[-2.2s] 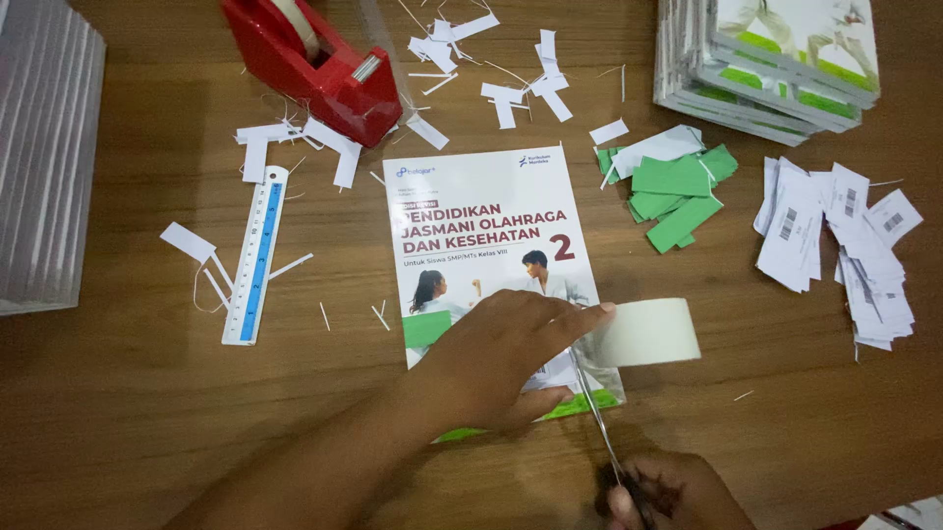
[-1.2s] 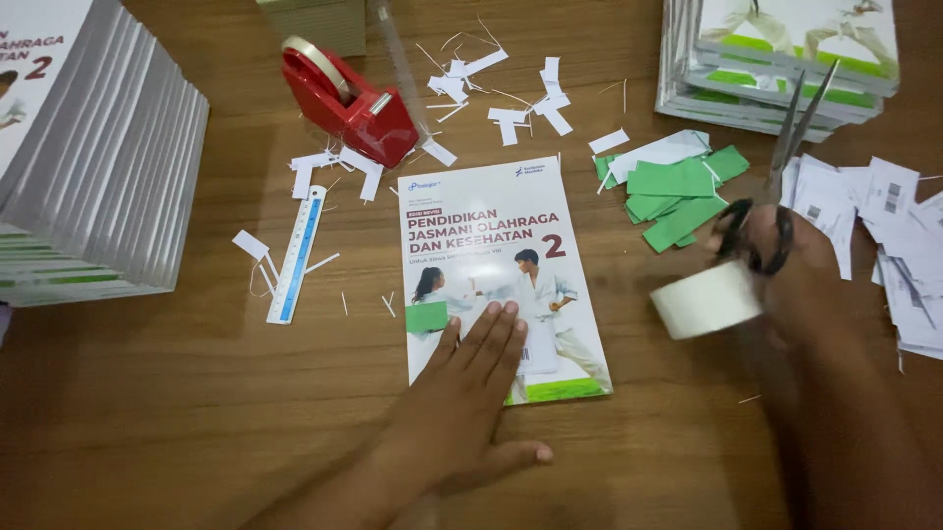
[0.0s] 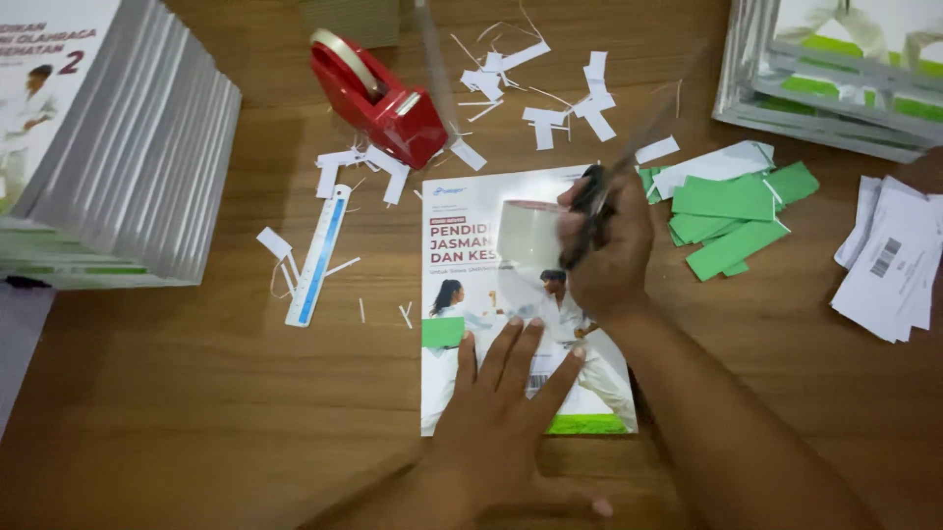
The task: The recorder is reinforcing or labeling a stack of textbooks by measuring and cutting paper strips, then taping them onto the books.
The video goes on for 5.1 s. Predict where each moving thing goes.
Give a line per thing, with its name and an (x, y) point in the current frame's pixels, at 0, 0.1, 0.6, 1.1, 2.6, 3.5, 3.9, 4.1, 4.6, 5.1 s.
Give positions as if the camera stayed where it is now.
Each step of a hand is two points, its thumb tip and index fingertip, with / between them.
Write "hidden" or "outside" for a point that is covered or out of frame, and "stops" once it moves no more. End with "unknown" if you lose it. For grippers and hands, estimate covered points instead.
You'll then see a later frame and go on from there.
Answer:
black-handled scissors: (607, 177) (557, 204) (518, 197) (510, 219) (499, 214) (499, 214) (502, 220) (531, 216) (572, 219) (571, 220)
wide roll of clear tape: (533, 234) (523, 233) (497, 272) (508, 239) (515, 231) (515, 231) (515, 231) (515, 231) (515, 231) (533, 224)
left hand: (601, 516)/(578, 349) (599, 486)/(565, 346) (526, 395)/(497, 330) (490, 370)/(482, 311) (480, 418)/(473, 299) (471, 422)/(468, 305) (470, 429)/(464, 310) (468, 437)/(459, 316) (471, 426)/(462, 318) (448, 370)/(436, 299)
right hand: (577, 212)/(580, 196) (525, 237)/(554, 204) (537, 286)/(567, 205) (525, 249)/(536, 207) (566, 442)/(589, 424) (442, 471)/(457, 348) (529, 284)/(527, 237) (548, 270)/(552, 227) (576, 273)/(593, 237) (546, 281)/(544, 266)

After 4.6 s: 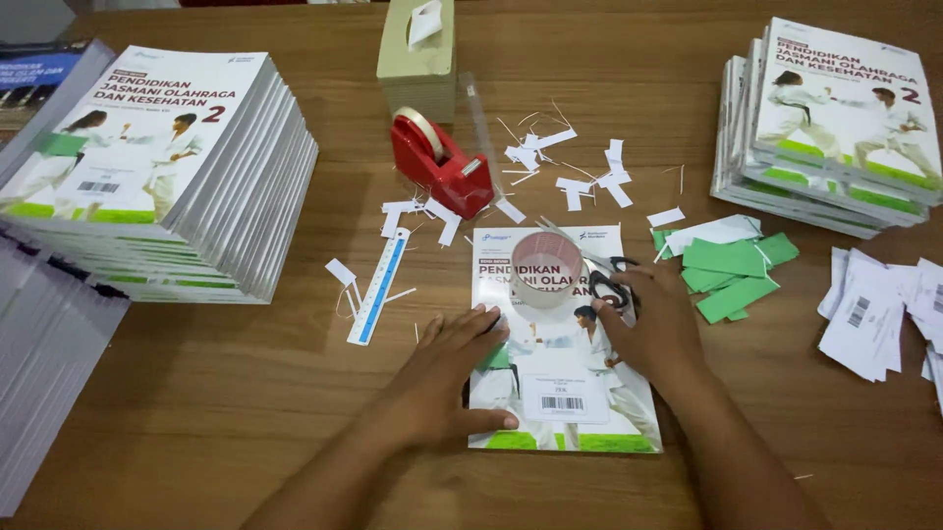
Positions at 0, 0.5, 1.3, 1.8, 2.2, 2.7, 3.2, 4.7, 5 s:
wide roll of clear tape: (545, 269) (565, 261) (606, 334) (610, 373) (588, 383) (587, 404) (587, 420) (598, 382) (623, 413)
left hand: (516, 423)/(507, 334) (490, 380)/(483, 317) (586, 367)/(596, 345) (582, 362)/(585, 356) (572, 329)/(572, 325) (574, 360)/(581, 345) (572, 353)/(571, 353) (516, 326)/(517, 319) (492, 372)/(491, 375)
right hand: (597, 308)/(611, 278) (577, 307)/(576, 294) (583, 387)/(588, 384) (581, 431)/(614, 426) (586, 446)/(573, 413) (574, 466)/(561, 422) (578, 494)/(574, 432) (585, 444)/(607, 369) (614, 463)/(624, 385)

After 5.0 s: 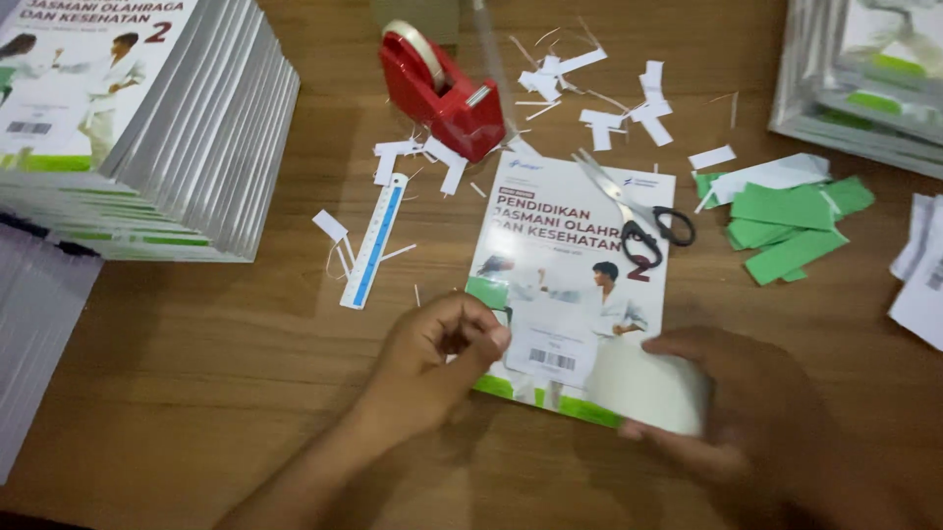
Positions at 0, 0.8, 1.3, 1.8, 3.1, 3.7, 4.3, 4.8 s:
wide roll of clear tape: (648, 386) (674, 439) (689, 458) (661, 435) (656, 421) (670, 389) (669, 413) (659, 441)
left hand: (502, 344)/(501, 346) (512, 355)/(508, 357) (505, 335)/(508, 324) (552, 402)/(542, 304) (567, 434)/(568, 337) (568, 382)/(585, 354) (579, 448)/(598, 326) (569, 479)/(591, 323)
right hand: (637, 443)/(652, 356) (700, 505)/(690, 403) (711, 511)/(690, 438) (678, 511)/(666, 409) (648, 499)/(654, 478) (605, 447)/(624, 379) (606, 438)/(627, 429) (605, 479)/(610, 428)

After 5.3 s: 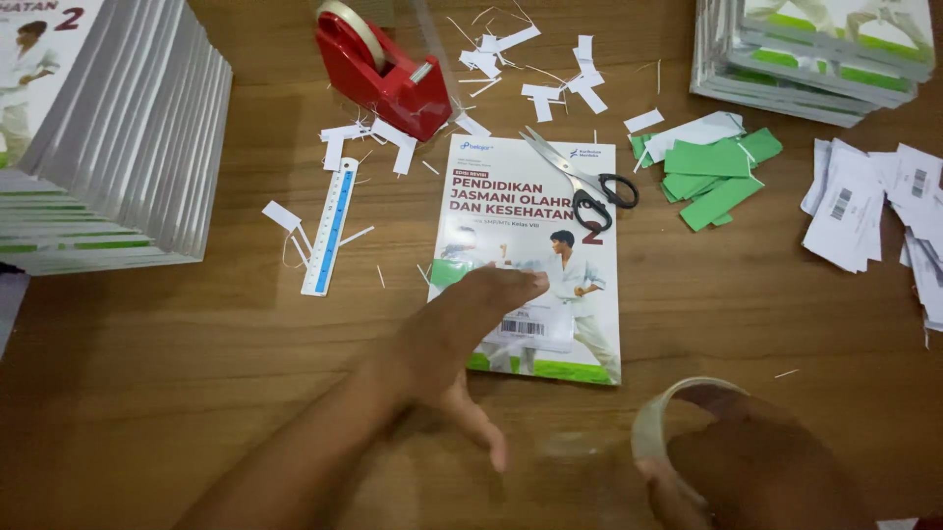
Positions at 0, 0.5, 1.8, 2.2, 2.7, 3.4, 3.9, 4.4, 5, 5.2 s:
wide roll of clear tape: (688, 434) (643, 428) (615, 458) (592, 395) (595, 364) (632, 399) (667, 454) (671, 449) (675, 443) (666, 439)
left hand: (499, 466)/(540, 289) (570, 475)/(575, 326) (551, 379)/(541, 337) (518, 347)/(520, 348) (484, 341)/(481, 345) (471, 325)/(473, 329) (469, 336)/(472, 325) (466, 324)/(468, 309) (467, 326)/(469, 309) (474, 322)/(472, 307)
right hand: (654, 470)/(691, 468) (614, 476)/(649, 477) (620, 510)/(632, 452) (622, 435)/(611, 412) (594, 364)/(590, 354) (651, 390)/(638, 385) (701, 421)/(719, 420) unknown

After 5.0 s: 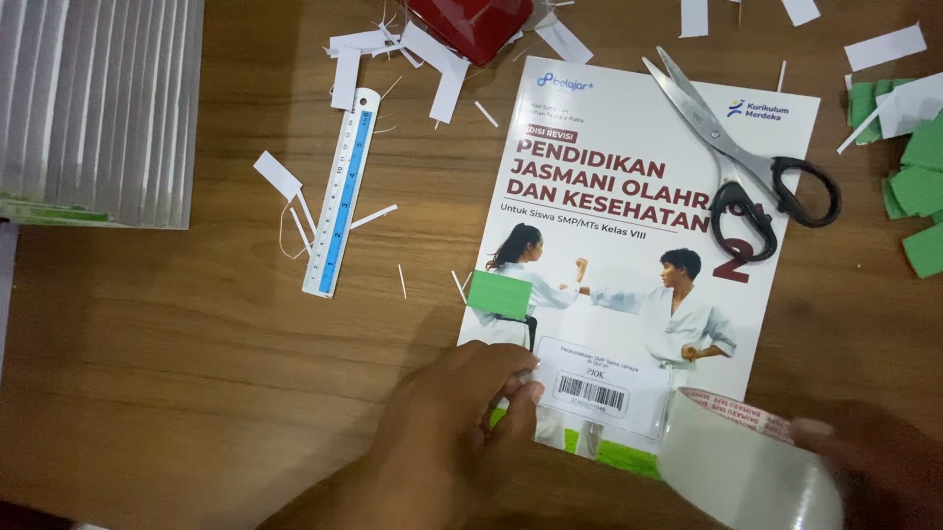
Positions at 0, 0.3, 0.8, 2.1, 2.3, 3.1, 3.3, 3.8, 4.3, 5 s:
black-handled scissors: (734, 155) (734, 155) (734, 155) (734, 155) (734, 155) (734, 155) (734, 155) (734, 155) (734, 155) (722, 191)
wide roll of clear tape: (747, 464) (740, 465) (738, 468) (742, 471) (742, 469) (756, 491) (775, 489) (776, 491) (786, 497) outside
left hand: (529, 393)/(534, 366) (539, 393)/(539, 367) (540, 394)/(536, 365) (536, 395)/(526, 373) (554, 417)/(552, 360) outside/(590, 365) outside/(611, 374) outside/(642, 381) outside/(658, 396) outside/(737, 463)
right hand: (792, 437)/(799, 465) (784, 454)/(794, 478) (780, 447)/(789, 477) (784, 444)/(797, 466) (782, 442)/(768, 462) outside/(743, 430) outside/(752, 429) outside/(756, 425) outside/(777, 427) (745, 277)/(774, 227)

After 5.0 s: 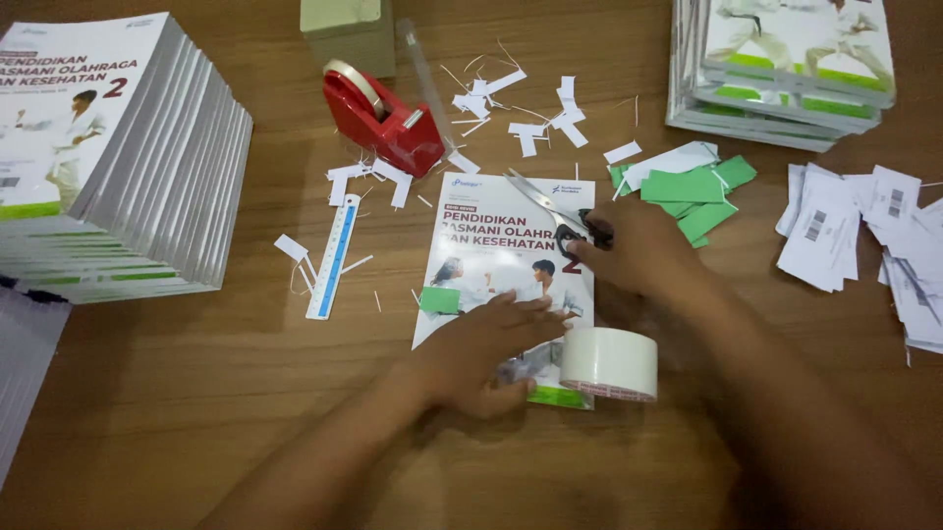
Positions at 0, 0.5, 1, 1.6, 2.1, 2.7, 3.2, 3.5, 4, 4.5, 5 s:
black-handled scissors: (563, 215) (687, 213) (651, 307) (611, 409) (602, 400) (609, 399) (610, 392) (618, 394) (618, 393) (709, 382) (716, 346)
wide roll of clear tape: (609, 364) (607, 306) (624, 303) (626, 301) (624, 302) (623, 299) (627, 276) (630, 285) (623, 266) (597, 235) (584, 235)
white textbook with karate cover: (510, 286) (481, 290) (495, 293) (495, 293) (495, 293) (495, 293) (495, 293) (495, 293) (495, 293) (495, 293) (466, 295)
left hand: (530, 385)/(570, 323) (564, 373)/(552, 292) (583, 308)/(569, 307) (587, 306)/(570, 303) (589, 306)/(558, 306) (585, 302)/(600, 275) (586, 279)/(607, 273) (590, 289)/(605, 287) (579, 264)/(597, 266) (559, 255)/(571, 240) (560, 269)/(566, 233)
right hand: (578, 251)/(590, 226) (697, 284)/(705, 264) unknown

